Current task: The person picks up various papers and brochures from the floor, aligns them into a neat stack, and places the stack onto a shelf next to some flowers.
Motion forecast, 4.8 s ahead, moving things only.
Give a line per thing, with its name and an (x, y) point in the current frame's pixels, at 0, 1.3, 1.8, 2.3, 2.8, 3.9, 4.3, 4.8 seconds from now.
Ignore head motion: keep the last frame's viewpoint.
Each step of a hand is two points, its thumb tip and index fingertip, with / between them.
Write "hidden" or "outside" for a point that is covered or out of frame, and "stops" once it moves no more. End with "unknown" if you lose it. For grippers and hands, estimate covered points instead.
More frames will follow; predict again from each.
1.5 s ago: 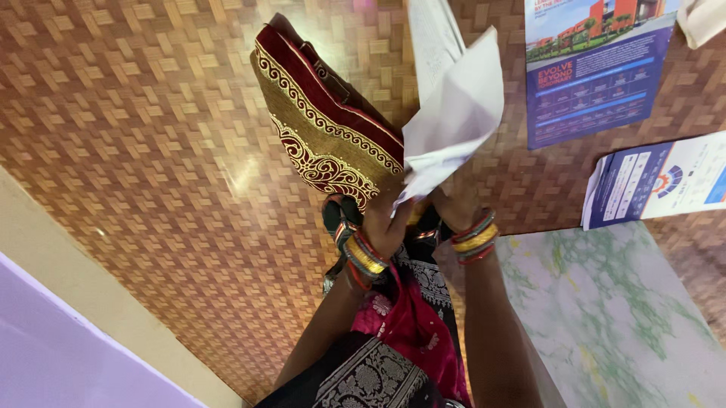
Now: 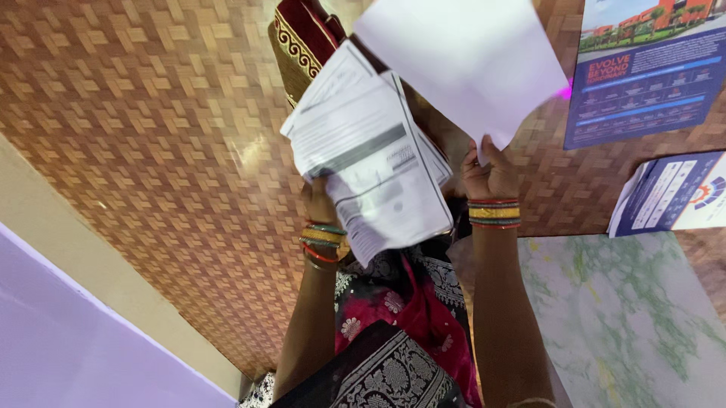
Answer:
blue and white brochure: (647, 62) (647, 62) (471, 84) (527, 138) outside hidden hidden hidden
single white printed form: (467, 57) (360, 142) (360, 149) (317, 240) outside outside hidden outside
stapled bundle of printed forms: (369, 164) (306, 81) (304, 92) (247, 213) outside outside hidden outside
left hand: (315, 179)/(322, 176) (342, 168)/(341, 171) (341, 177)/(339, 178) (309, 261)/(315, 257) outside outside outside outside
right hand: (488, 143)/(488, 139) (453, 114)/(486, 89) (489, 121)/(543, 98) (516, 217)/(558, 197) outside outside unknown

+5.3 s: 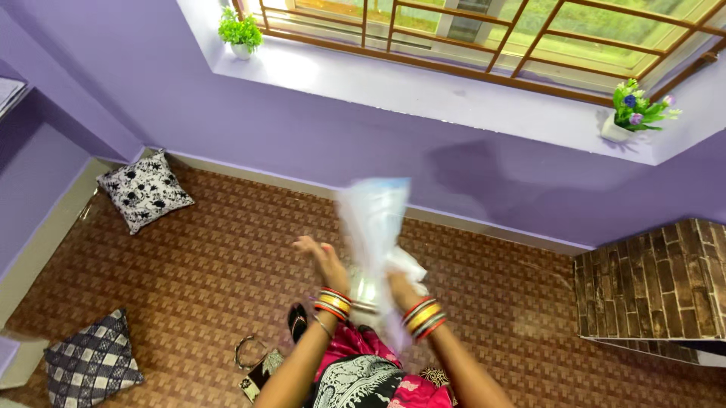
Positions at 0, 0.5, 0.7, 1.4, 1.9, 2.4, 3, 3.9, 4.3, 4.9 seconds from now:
blue and white brochure: (383, 232) (567, 202) (349, 202) (251, 185) (279, 170) (280, 95) (309, 56) (306, 46) (328, 44) (369, 25)
single white printed form: (435, 240) (497, 223) hidden hidden hidden hidden hidden (300, 112) (309, 100) (290, 72)
stapled bundle of printed forms: (372, 249) (479, 233) (362, 233) (232, 138) (272, 142) (304, 184) (333, 137) (305, 128) (311, 129) (308, 115)
left hand: (329, 244)/(308, 239) (258, 218)/(235, 222) (283, 212)/(273, 204) (256, 190)/(262, 200) (271, 187)/(280, 183) (277, 122)/(274, 115) (303, 104)/(302, 104) (295, 105)/(300, 107) (301, 111)/(300, 110) (271, 97)/(268, 93)
right hand: (410, 263)/(410, 248) (484, 245)/(498, 235) (371, 249)/(374, 234) (307, 195)/(343, 161) (348, 188)/(363, 184) (335, 130)/(336, 123) (363, 93)/(371, 91) (369, 96)/(371, 96) (384, 112)/(389, 110) (414, 115)/(432, 114)

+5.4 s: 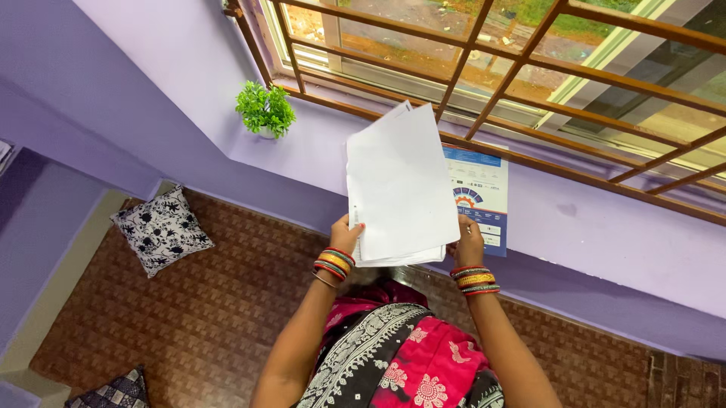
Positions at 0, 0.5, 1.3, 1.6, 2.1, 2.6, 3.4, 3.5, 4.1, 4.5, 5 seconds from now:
single white printed form: (403, 185) (401, 207) (473, 200) (462, 213) (457, 212) (455, 211) (392, 221) (387, 225) (400, 222) (458, 198) (466, 195)
stapled bundle of printed forms: (399, 256) (356, 212) (367, 208) (367, 213) (365, 212) (362, 211) (343, 190) (340, 191) (341, 192) (364, 208) (370, 213)
left hand: (360, 223)/(361, 216) (343, 223)/(351, 224) (330, 226)/(339, 228) (329, 228)/(337, 229) (327, 227)/(336, 227) (323, 229)/(332, 228) (331, 232)/(338, 229) stops
right hand: (465, 219)/(455, 217) (459, 230)/(462, 229) (445, 257)/(434, 239) (436, 259)/(427, 240) (463, 258)/(457, 263) (460, 264)/(461, 263) (434, 181)/(430, 174) (432, 180)/(432, 171) (433, 259)/(437, 259) (496, 231)/(502, 225) (450, 224)/(456, 221)

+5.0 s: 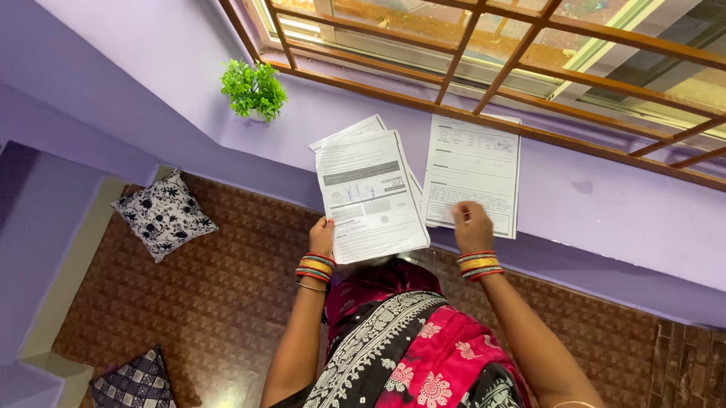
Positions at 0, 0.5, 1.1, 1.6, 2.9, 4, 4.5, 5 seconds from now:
stapled bundle of printed forms: (372, 196) (371, 197) (365, 187) (377, 217) (365, 209) (351, 176) (430, 148) (442, 186)
left hand: (332, 219)/(339, 217) (324, 213)/(337, 212) (329, 205)/(329, 198) (327, 209)/(338, 204) (343, 204)/(371, 196) (234, 175)/(264, 157) (400, 176)/(371, 114) (399, 151)/(414, 140)
right hand: (456, 209)/(462, 206) (420, 219)/(424, 213) (422, 217)/(420, 214) (408, 203)/(413, 170) (445, 177)/(465, 160) (465, 158)/(468, 144) (449, 148)/(458, 135) (422, 161)/(437, 133)

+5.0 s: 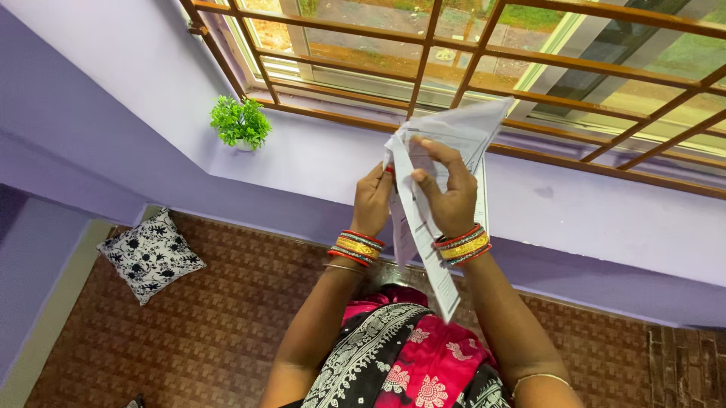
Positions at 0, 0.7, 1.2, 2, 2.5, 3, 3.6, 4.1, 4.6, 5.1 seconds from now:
stapled bundle of printed forms: (433, 198) (408, 219) (430, 211) (442, 210) (443, 216) (444, 215) (440, 217) (428, 231) (446, 193) (432, 201)
left hand: (392, 171)/(405, 161) (369, 177)/(388, 177) (379, 182)/(392, 181) (410, 210)/(397, 193) (413, 224)/(412, 198) (411, 218)/(410, 194) (401, 236)/(399, 240) (390, 242)/(392, 238) (395, 209)/(390, 202) (388, 212)/(387, 207)
right hand: (413, 175)/(424, 150) (441, 218)/(454, 205) (472, 202)/(484, 190) (480, 211)/(487, 194) (458, 222)/(477, 209) (472, 224)/(494, 218) (473, 239)/(494, 243) (455, 252)/(460, 238) (461, 227)/(464, 231) (461, 226)/(461, 228)

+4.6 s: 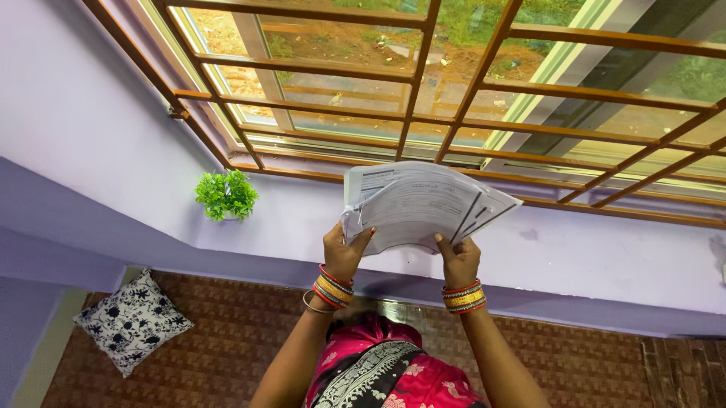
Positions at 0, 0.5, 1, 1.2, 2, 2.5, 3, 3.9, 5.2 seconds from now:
stapled bundle of printed forms: (420, 209) (406, 216) (394, 232) (390, 252) (389, 255) (393, 256) stops
left hand: (371, 231)/(365, 224) (364, 232)/(363, 227) (369, 238)/(363, 229) (369, 254)/(351, 235) (394, 247)/(366, 206) (382, 241)/(365, 205) (383, 236)/(360, 205) (386, 244)/(359, 218) (388, 259)/(384, 230)
right hand: (437, 237)/(441, 240) (437, 237)/(437, 238) (435, 245)/(435, 239) (420, 258)/(421, 250) (420, 267)/(423, 256) (424, 269)/(427, 258) (423, 269)/(426, 260) (430, 256)/(437, 245) (373, 242)/(384, 220)

